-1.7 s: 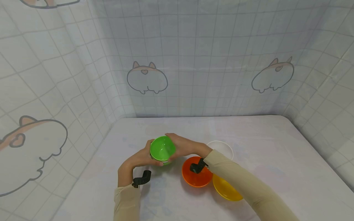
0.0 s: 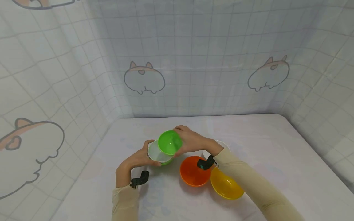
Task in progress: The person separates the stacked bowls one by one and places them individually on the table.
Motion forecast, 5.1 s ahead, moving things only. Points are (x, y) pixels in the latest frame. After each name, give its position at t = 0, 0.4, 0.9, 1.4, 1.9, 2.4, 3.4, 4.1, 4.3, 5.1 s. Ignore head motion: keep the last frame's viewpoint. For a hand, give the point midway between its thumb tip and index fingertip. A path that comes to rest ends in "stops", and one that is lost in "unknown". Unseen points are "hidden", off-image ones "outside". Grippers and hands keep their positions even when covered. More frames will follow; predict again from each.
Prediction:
small green plastic bowl: (170, 142) (181, 140) (192, 142) (206, 143) (221, 142) (238, 143) (243, 149) (242, 152) stops
right hand: (167, 146) (178, 143) (190, 143) (204, 144) (219, 145) (235, 146) (241, 151) (241, 155) stops

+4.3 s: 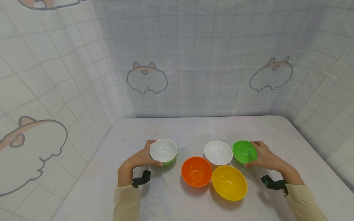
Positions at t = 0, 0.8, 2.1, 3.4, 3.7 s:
right hand: (243, 155) (244, 154) (198, 145) (162, 152) unknown

